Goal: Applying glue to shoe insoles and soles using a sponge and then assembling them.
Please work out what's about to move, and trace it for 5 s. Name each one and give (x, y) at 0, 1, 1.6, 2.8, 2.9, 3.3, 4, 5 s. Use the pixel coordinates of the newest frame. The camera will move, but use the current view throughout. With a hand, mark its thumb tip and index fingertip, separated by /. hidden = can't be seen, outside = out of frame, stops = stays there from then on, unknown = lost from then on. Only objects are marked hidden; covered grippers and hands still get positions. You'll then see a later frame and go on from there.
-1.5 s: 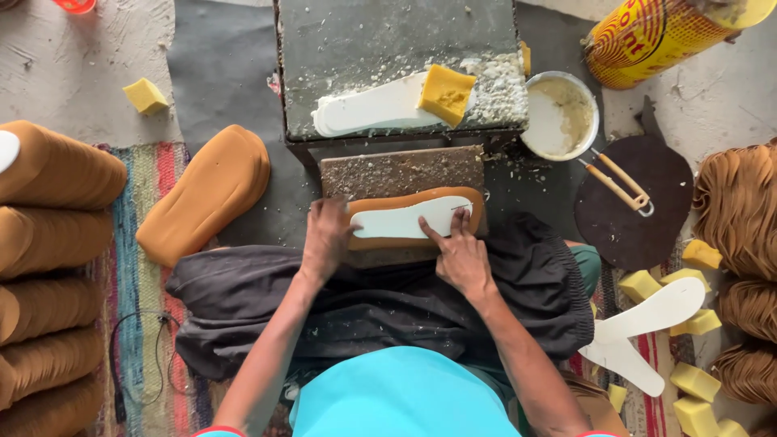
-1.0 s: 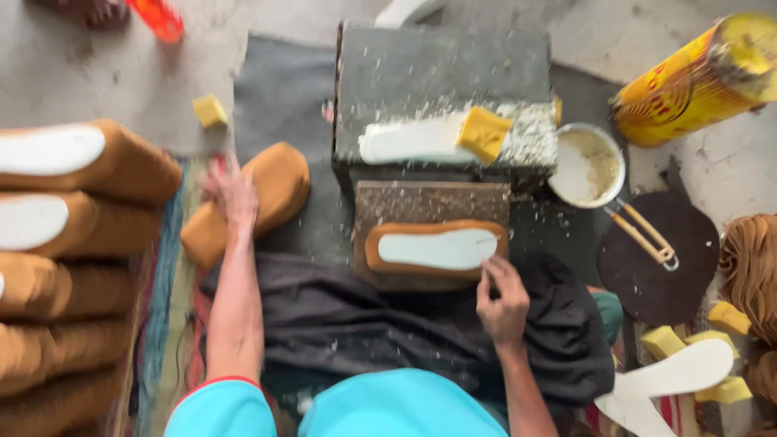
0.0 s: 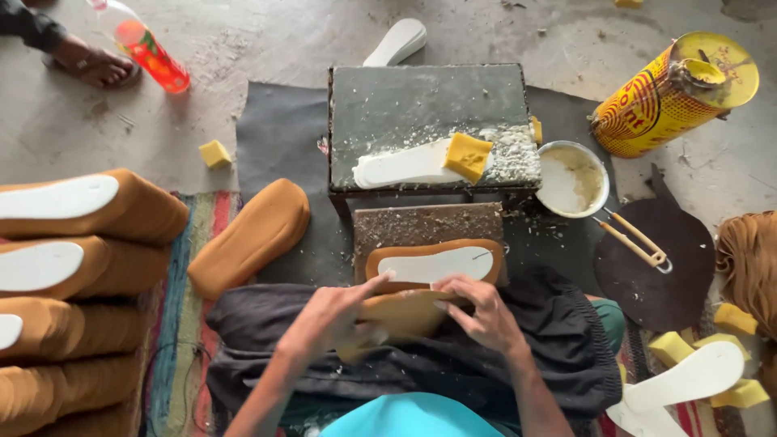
yellow glue sponge: (467, 157) (467, 157) (467, 157) (467, 157) (467, 157) (467, 157) (467, 157) (585, 246)
tan sole piece: (395, 318) (434, 265) (434, 273) stops
left hand: (367, 324)/(383, 287) (368, 273)/(365, 261) (362, 278)/(354, 267) (346, 262)/(335, 252) (344, 262)/(334, 252) (341, 261)/(331, 253) (341, 260)/(331, 253) (377, 192)/(372, 167)
right hand: (443, 308)/(442, 294) (487, 252)/(494, 245) (405, 359)/(406, 361) (402, 401)/(396, 392) (403, 389)/(399, 385) (405, 402)/(400, 392) (400, 384)/(395, 380) (600, 254)/(596, 245)

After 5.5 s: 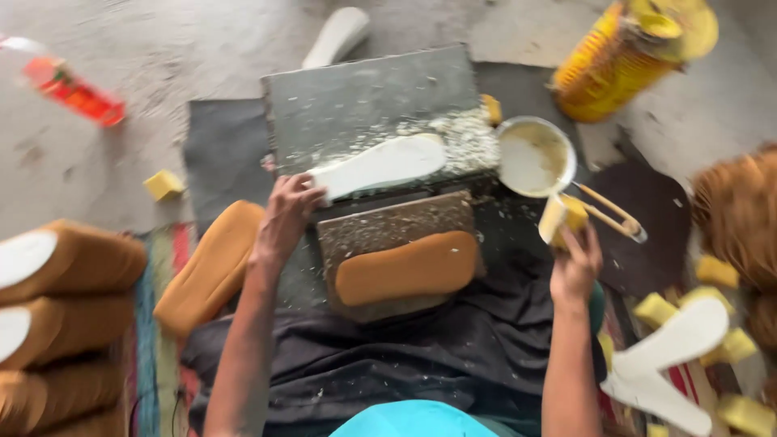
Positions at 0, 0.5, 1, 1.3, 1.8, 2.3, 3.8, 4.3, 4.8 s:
yellow glue sponge: (562, 220) (525, 163) (540, 174) (545, 177) (376, 160) (362, 152) (349, 205) (456, 124) (464, 146)
left hand: (318, 199)/(326, 190) (322, 204)/(322, 190) (327, 210)/(328, 184) (320, 207)/(329, 193) (325, 212)/(334, 192) (338, 213)/(330, 195) (401, 148)/(423, 110) (315, 193)/(300, 176) (329, 190)/(333, 173)
right hand: (566, 227)/(577, 212) (534, 169)/(528, 155) (535, 171)/(548, 156) (541, 183)/(549, 165) (404, 173)/(380, 154) (398, 154)/(366, 149) (348, 217)/(354, 192) (455, 134)/(475, 116) (453, 231)/(457, 212)

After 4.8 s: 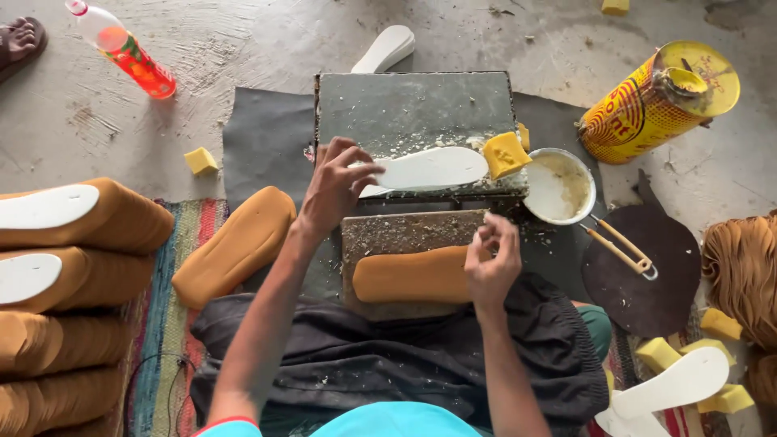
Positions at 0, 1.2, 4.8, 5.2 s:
tan sole piece: (234, 246) (234, 246) (241, 232) (395, 303)
white insole: (422, 170) (426, 269) (431, 260) (431, 260)
left hand: (370, 178)/(379, 162) (360, 276)/(340, 250) (206, 248)/(203, 246) (350, 333)/(361, 301)
right hand: (477, 234)/(486, 215) (483, 258)/(498, 245) (508, 365)/(548, 342) (411, 299)/(464, 219)

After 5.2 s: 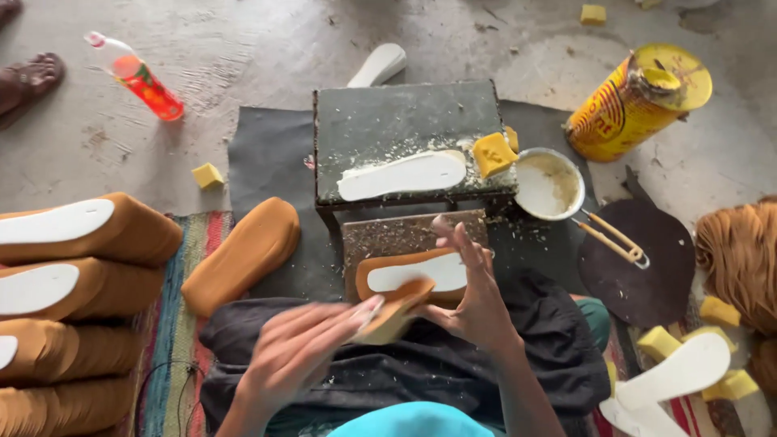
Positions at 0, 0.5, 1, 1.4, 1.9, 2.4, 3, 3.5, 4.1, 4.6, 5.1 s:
yellow glue sponge: (494, 154) (494, 154) (494, 154) (494, 154) (494, 154) (556, 173) (445, 169) (417, 160) (385, 164) (399, 189) (507, 159)
tan sole piece: (395, 311) (423, 299) (431, 274) (423, 283) (431, 275) stops
left hand: (353, 341)/(362, 309) (350, 295)/(346, 283) (363, 287)/(360, 274) (365, 285)/(357, 280) (350, 227)/(344, 212) (356, 217)/(358, 204) (360, 218)/(362, 202) (355, 218)/(362, 215) (442, 176)/(480, 144) (358, 216)/(368, 197) (364, 202)/(365, 194)
right hand: (412, 311)/(459, 232) (488, 295)/(495, 292) (483, 258)/(490, 242) (470, 267)/(481, 259) (496, 194)/(513, 191) (553, 202)/(557, 179) (452, 194)/(444, 171) (436, 188)/(412, 168) (389, 205)/(401, 186) (405, 219)/(404, 191) (497, 184)/(518, 155)

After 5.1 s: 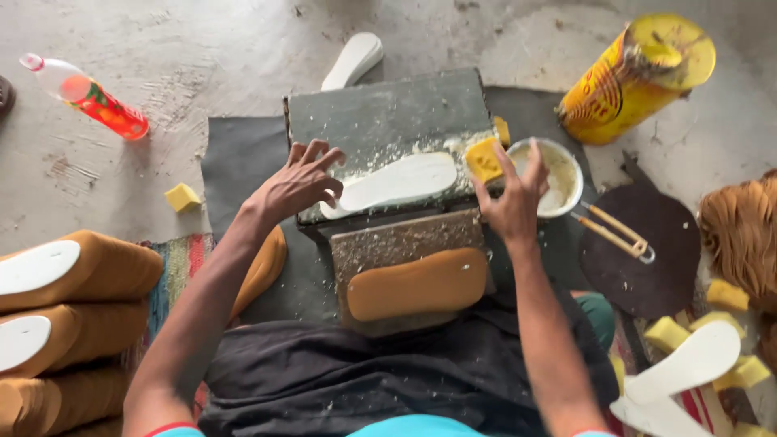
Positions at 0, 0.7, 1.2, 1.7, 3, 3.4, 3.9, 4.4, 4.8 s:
yellow glue sponge: (484, 159) (475, 172) stops
tan sole piece: (262, 267) (262, 267) (262, 267) (262, 267) (262, 267) (262, 267) (192, 312) (355, 361) (406, 337)
white insole: (391, 183) (385, 286) (403, 294) (408, 285) (414, 293) stops
left hand: (334, 209)/(335, 200) (295, 294)/(299, 283) (342, 303)/(321, 280) (359, 294)/(343, 278) (246, 254)/(240, 248) (236, 260)/(216, 255) (216, 270)/(214, 263) (327, 331)/(336, 328) (340, 368)/(345, 341)
right hand: (477, 181)/(497, 150) (462, 259)/(469, 237) (465, 275)/(475, 258) (458, 274)/(462, 272) (530, 302)/(525, 293) (515, 322)/(516, 315) (465, 327)/(470, 324) (397, 353)/(400, 316) (469, 309)/(477, 313)

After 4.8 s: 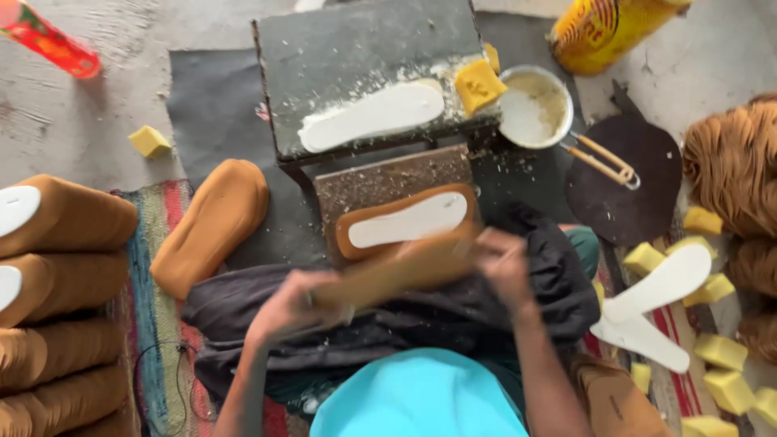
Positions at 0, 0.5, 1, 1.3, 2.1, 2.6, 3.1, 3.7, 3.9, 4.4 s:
yellow glue sponge: (478, 86) (478, 86) (478, 86) (478, 86) (530, 107) (371, 97) (400, 66) (328, 154) (387, 109) (481, 79)
tan sole piece: (395, 272) (413, 215) (404, 222) (400, 210) stops
left hand: (333, 309)/(337, 283) (342, 232)/(340, 221) (339, 235)/(333, 228) (301, 216)/(291, 207) (322, 148)/(312, 127) (316, 150)/(325, 135) (315, 154)/(321, 138) (389, 69)/(411, 52) (305, 130)/(321, 116) (309, 154)/(310, 138)
right hand: (463, 247)/(471, 251) (467, 202)/(473, 201) (462, 210)/(473, 212) (496, 196)/(504, 195) (538, 122)/(535, 103) (387, 124)/(375, 95) (406, 91)/(405, 80) (344, 174)/(343, 148) (382, 145)/(380, 116) (481, 100)/(492, 75)

